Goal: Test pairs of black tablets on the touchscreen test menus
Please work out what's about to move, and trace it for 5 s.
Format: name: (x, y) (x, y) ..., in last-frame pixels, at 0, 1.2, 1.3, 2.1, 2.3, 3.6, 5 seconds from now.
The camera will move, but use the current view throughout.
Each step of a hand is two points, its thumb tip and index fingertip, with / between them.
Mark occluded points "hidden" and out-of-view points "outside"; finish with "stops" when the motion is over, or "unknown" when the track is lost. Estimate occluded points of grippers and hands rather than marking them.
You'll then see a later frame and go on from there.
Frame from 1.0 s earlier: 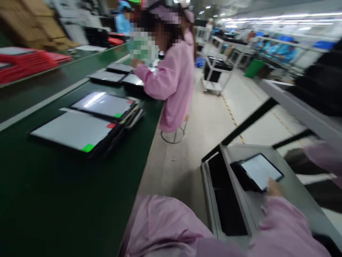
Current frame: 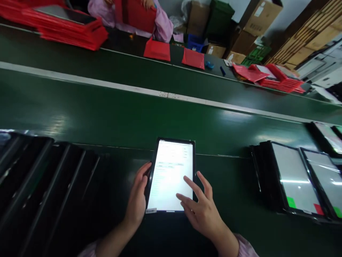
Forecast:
left hand: (145, 169)/(149, 165) (146, 170)/(149, 165) (146, 171)/(149, 165) (147, 171)/(146, 170) (147, 171)/(145, 169) (151, 171)/(149, 168) (157, 167)/(151, 156)
right hand: (184, 200)/(176, 196) (183, 180)/(175, 173) (186, 178)/(177, 172) (192, 171)/(185, 171) (198, 169)/(190, 170) (189, 167)/(182, 163) (190, 166)/(183, 163)

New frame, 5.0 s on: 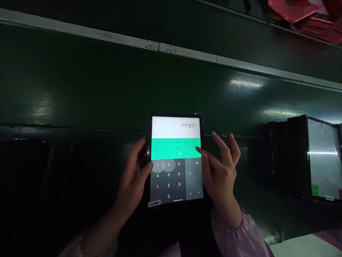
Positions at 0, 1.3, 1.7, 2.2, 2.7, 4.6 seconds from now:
black tablet: (175, 159) (177, 158) (177, 158) (176, 157) (176, 157) (177, 169)
left hand: (154, 156)/(145, 139) (151, 157)/(146, 138) (148, 156)/(145, 139) (149, 158)/(145, 138) (161, 166)/(147, 138) unknown
right hand: (201, 154)/(191, 149) (191, 147)/(187, 134) (206, 148)/(198, 135) (205, 148)/(196, 136) (200, 146)/(192, 135) (206, 172)/(199, 150)

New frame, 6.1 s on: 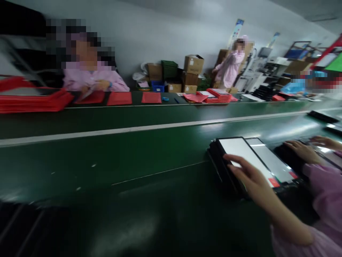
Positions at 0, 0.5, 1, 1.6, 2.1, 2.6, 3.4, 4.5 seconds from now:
black tablet: hidden hidden outside hidden hidden (100, 256) (188, 187) (171, 193)
black tablet: hidden hidden hidden hidden hidden hidden (104, 218) (114, 200)

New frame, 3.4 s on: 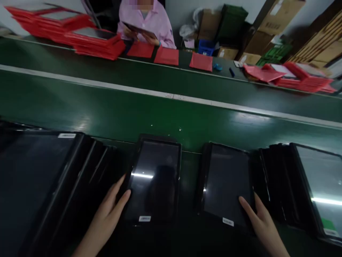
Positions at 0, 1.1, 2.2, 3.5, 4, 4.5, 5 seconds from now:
black tablet: (228, 184) (207, 180) (204, 175) (204, 170) stops
black tablet: (154, 181) (158, 172) (160, 173) (163, 167) stops
left hand: (128, 186)/(125, 174) (175, 148)/(166, 137) (142, 160)/(137, 146) (142, 157)/(139, 150) (146, 158)/(144, 151) (149, 176)/(139, 148) (151, 171)/(137, 149)
right hand: (240, 193)/(238, 186) (220, 161)/(222, 153) (227, 168)/(220, 157) (193, 176)/(194, 186) (206, 180)/(207, 196) (215, 197)/(215, 210) (214, 199)/(213, 215)

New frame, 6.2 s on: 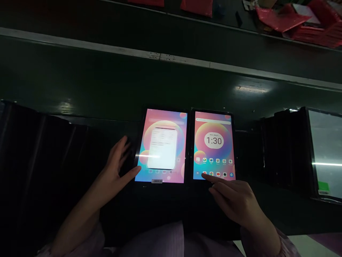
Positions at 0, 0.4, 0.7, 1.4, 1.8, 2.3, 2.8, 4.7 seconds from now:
left hand: (138, 160)/(124, 134) (140, 168)/(134, 142) (137, 167)/(133, 140) (136, 166)/(132, 141) (129, 145)/(125, 135) (122, 138)/(123, 140) (126, 137)/(126, 138) unknown
right hand: (211, 183)/(212, 198) (207, 180)/(207, 194) (209, 183)/(210, 196) (207, 179)/(212, 195) (236, 150)/(234, 167) (230, 143)/(221, 153) (237, 141)/(226, 149) (220, 141)/(209, 141)

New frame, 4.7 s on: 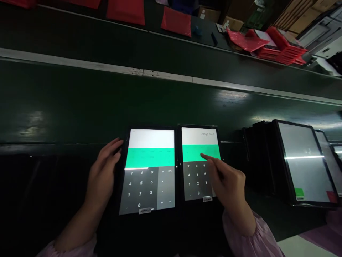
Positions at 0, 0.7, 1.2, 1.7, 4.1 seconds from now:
black tablet: (149, 170) (149, 170) (149, 170) (149, 170) (146, 180)
right hand: (206, 159)/(196, 158) (165, 161)/(162, 170) (147, 178)/(144, 185) (166, 162)/(161, 164) outside/(167, 235)

